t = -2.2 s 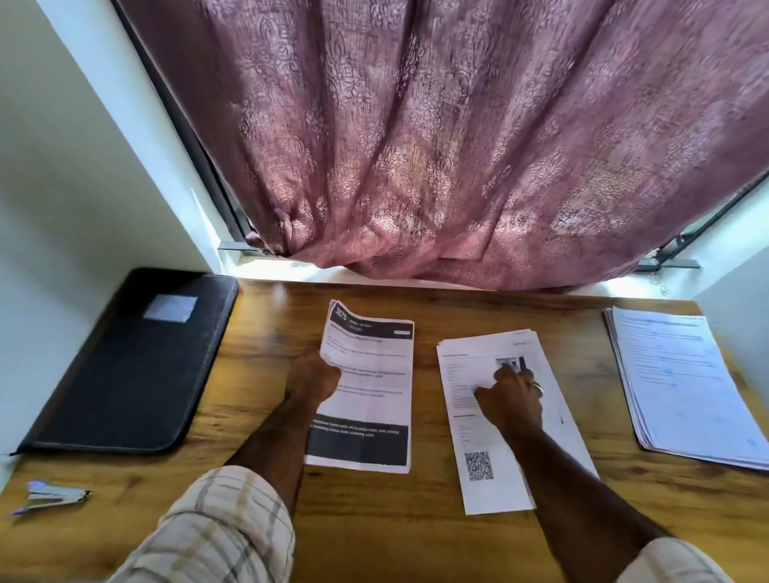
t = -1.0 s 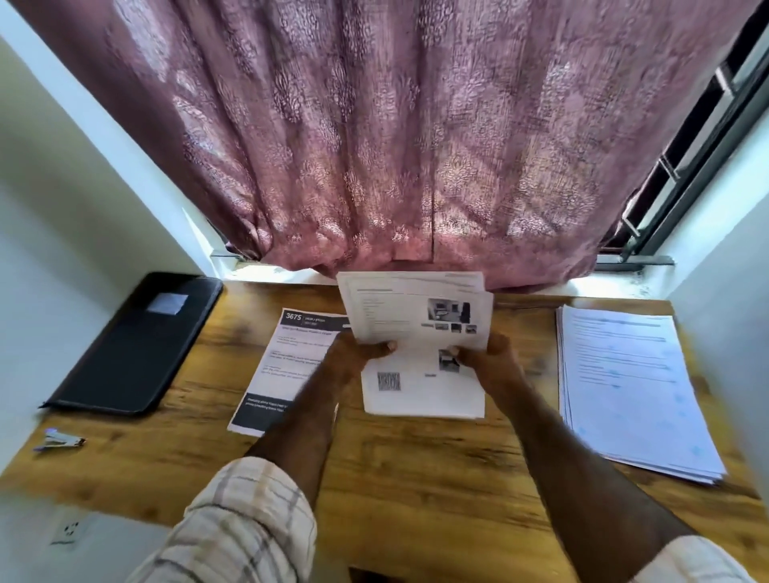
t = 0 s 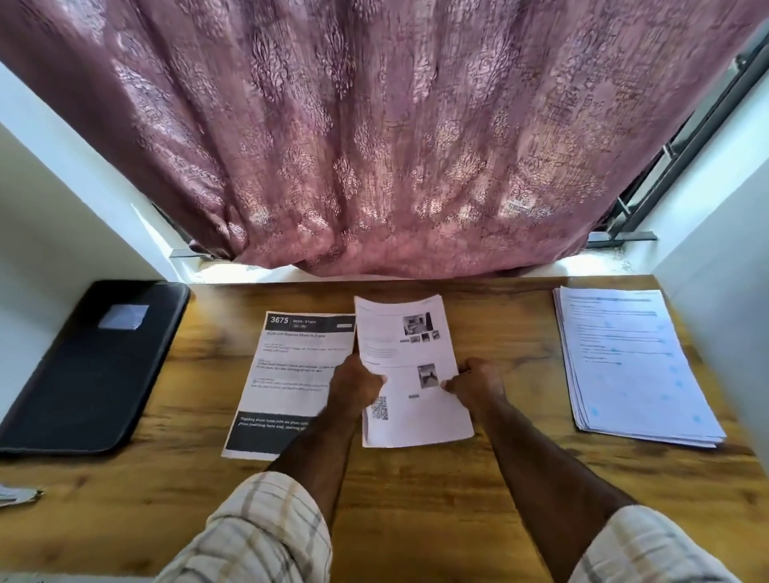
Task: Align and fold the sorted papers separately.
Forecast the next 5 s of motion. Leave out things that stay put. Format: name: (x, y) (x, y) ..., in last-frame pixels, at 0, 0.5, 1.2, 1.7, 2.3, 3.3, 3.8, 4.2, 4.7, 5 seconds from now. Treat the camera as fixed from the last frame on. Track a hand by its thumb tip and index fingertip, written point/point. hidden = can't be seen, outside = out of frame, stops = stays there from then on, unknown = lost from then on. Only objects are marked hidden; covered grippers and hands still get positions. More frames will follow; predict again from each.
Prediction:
paper stack with photos and QR code: (408, 373) (385, 361) stops
thick stack of text papers: (627, 365) (627, 365) (582, 377) (534, 410) (511, 407) (554, 360) (491, 442) (447, 425) (435, 430) (494, 404)
text sheet with blue dots: (633, 362) (633, 362) (584, 373) (535, 405) (513, 401) (556, 345) (492, 436) (448, 420) (436, 423) (497, 399)
left hand: (389, 377)/(372, 362) (493, 343)/(454, 323) (565, 366)/(526, 358) (500, 380)/(479, 385) (489, 386)/(460, 380) (517, 339)/(503, 328) (457, 406)/(444, 392) (410, 394)/(405, 378) (393, 403)/(388, 388) (449, 379)/(434, 373)
right hand: (442, 382)/(454, 378) (609, 361)/(622, 360) (636, 378)/(651, 381) (581, 393)/(602, 400) (537, 384)/(559, 398) (596, 353)/(587, 334) (514, 412)/(507, 394) (468, 395)/(469, 385) (453, 398)/(457, 386) (522, 376)/(521, 361)

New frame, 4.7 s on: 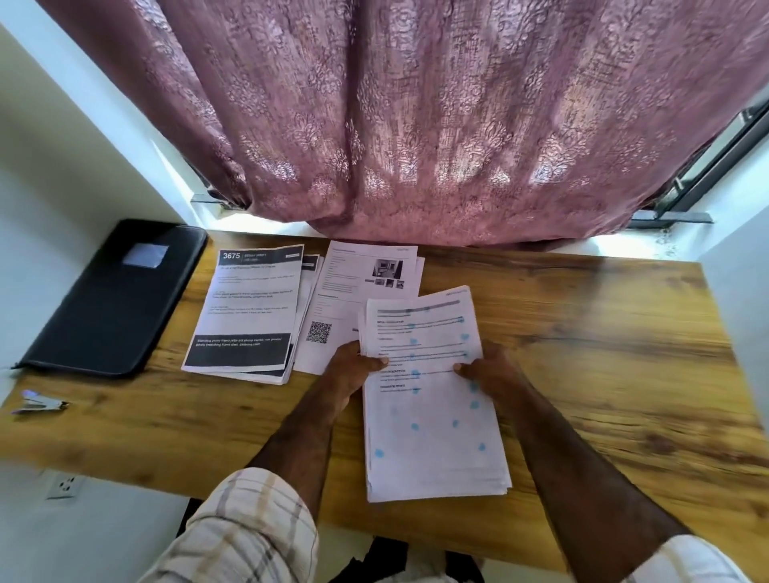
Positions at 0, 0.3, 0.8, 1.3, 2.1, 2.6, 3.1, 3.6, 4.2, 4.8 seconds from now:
paper stack with dark printed bands: (249, 309) (249, 309) (249, 309) (256, 312) (246, 301) (235, 302) stops
paper stack with photos and QR code: (354, 307) (354, 307) (354, 307) (354, 307) (354, 307) (354, 307) (348, 316) (336, 310) stops
thick stack of text papers: (429, 397) (494, 380) (504, 373) (504, 373) (504, 373) (504, 373) (504, 373) (504, 373) (481, 387) (443, 412)
text sheet with blue dots: (431, 391) (497, 375) (513, 369) (513, 369) (513, 369) (513, 369) (513, 369) (513, 369) (481, 382) (484, 375)
left hand: (389, 365)/(387, 350) (449, 348)/(435, 341) (320, 322)/(310, 330) (227, 316)/(191, 311) (205, 327)/(192, 300) (285, 289)/(274, 281) (295, 318)/(289, 305) (360, 313)/(340, 309) (453, 351)/(431, 348) (428, 342)/(399, 323)
right hand: (450, 367)/(457, 357) (526, 354)/(528, 339) (416, 346)/(438, 330) (280, 321)/(303, 324) (270, 323)/(286, 311) (358, 318)/(376, 316) (357, 322)/(375, 323) (444, 326)/(464, 326) (525, 360)/(539, 358) (527, 360)/(534, 353)

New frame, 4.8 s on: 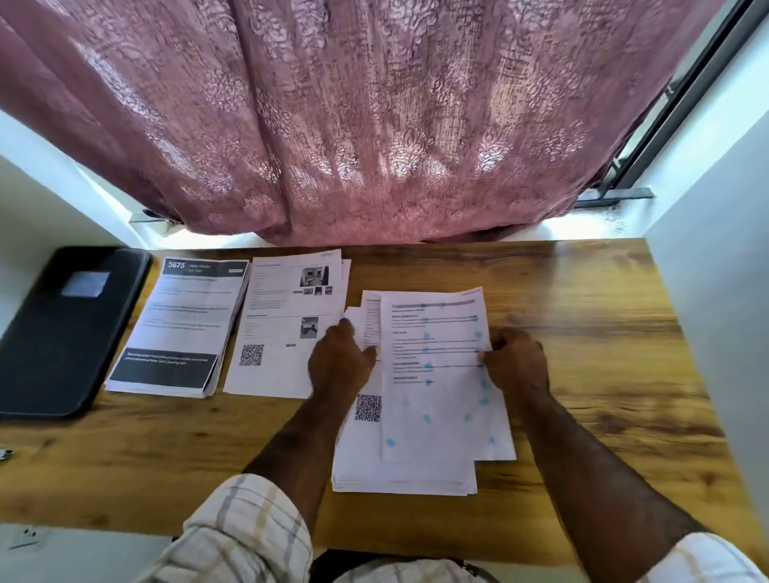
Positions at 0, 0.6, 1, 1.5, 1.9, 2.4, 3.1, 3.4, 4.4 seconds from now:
text sheet with blue dots: (442, 373) (515, 370) (533, 370) (542, 384) stops
single sheet with photos and QR code: (370, 391) (417, 381) (412, 381) (407, 381) (414, 369) (428, 384) (417, 394) (415, 389) (417, 427)
left hand: (381, 347)/(351, 330) (420, 370)/(397, 331) (411, 372)/(365, 340) (394, 371)/(350, 338) (389, 357)/(372, 344) (352, 366)/(328, 376) (368, 381)/(357, 383) (362, 377)/(360, 362) (365, 410)/(350, 403)
right hand: (480, 355)/(487, 347) (488, 370)/(510, 338) (471, 387)/(488, 352) (469, 386)/(481, 369) (455, 362)/(472, 357) (460, 365)/(462, 350) (452, 387)/(459, 378) (452, 397)/(452, 378) (456, 426)/(460, 403)

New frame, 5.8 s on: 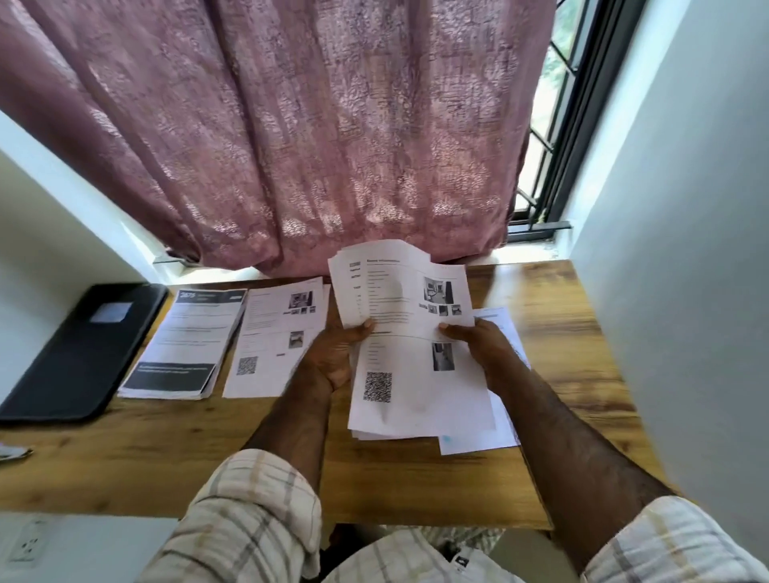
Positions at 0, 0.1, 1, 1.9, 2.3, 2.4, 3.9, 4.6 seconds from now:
thick stack of text papers: (406, 346) (436, 343) (454, 361) stops
single sheet with photos and QR code: (421, 341) (449, 337) (405, 361) (367, 354) stops
left hand: (384, 324)/(381, 304) (408, 329)/(411, 309) (316, 337)/(303, 345) (281, 307)/(284, 303) (279, 299)/(284, 298) (273, 296)/(280, 296) (287, 288)/(286, 294) (282, 305)/(283, 294)
right hand: (441, 333)/(440, 325) (470, 328)/(471, 321) (444, 350)/(440, 342) (304, 317)/(317, 308) (296, 305)/(316, 285) (300, 305)/(313, 288) (297, 305)/(311, 278) (309, 307)/(323, 279)

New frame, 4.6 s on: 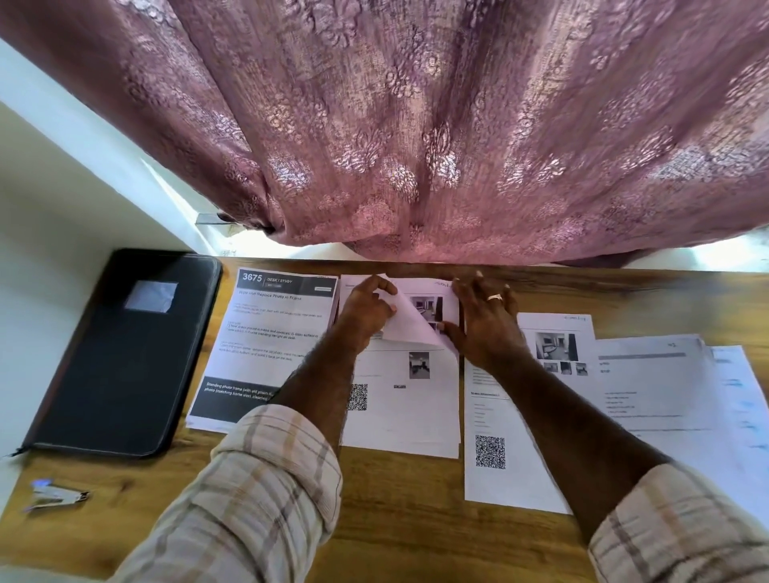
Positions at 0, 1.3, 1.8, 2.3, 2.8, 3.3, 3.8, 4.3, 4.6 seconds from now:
paper stack with photos and QR code: (400, 363) (397, 365) (398, 372) (371, 402) (384, 403) (417, 385) (404, 375) stops
single sheet with photos and QR code: (531, 406) (530, 408) (536, 418) (500, 376) (455, 394) (480, 324) hidden hidden hidden
left hand: (393, 309)/(395, 294) (400, 301)/(392, 292) (391, 309)/(403, 305) (338, 314)/(343, 309) (372, 310)/(373, 308) (366, 332)/(349, 334) (369, 349)/(342, 344) (373, 336)/(351, 336) (373, 346)/(351, 342)
right hand: (440, 322)/(458, 279) (529, 346)/(575, 319) (545, 353)/(562, 340) (492, 297)/(502, 263) (446, 313)/(475, 303) (469, 338)/(480, 353) (432, 338)/(447, 349) (426, 334)/(450, 345) (434, 364)/(438, 348)

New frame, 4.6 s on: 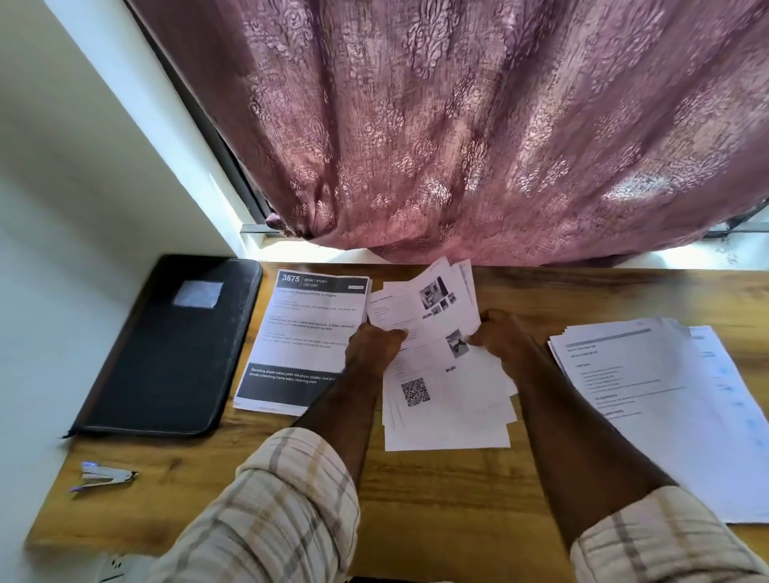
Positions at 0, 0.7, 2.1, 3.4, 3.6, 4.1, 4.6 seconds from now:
paper stack with photos and QR code: (437, 355) (495, 291) (484, 313) (424, 359) stops
thick stack of text papers: (643, 403) (643, 403) (643, 403) (653, 416) (637, 414) (649, 417) (615, 417)
left hand: (409, 327)/(387, 326) (472, 303)/(456, 280) (457, 338)/(445, 312) (487, 332)/(461, 333) (577, 357)/(538, 361) (614, 378)/(593, 370) (550, 376)/(554, 375)
right hand: (463, 340)/(465, 327) (535, 310)/(534, 291) (503, 341)/(510, 318) (585, 343)/(592, 343) (655, 363)/(662, 355) (697, 386)/(714, 377) (650, 385)/(654, 379)

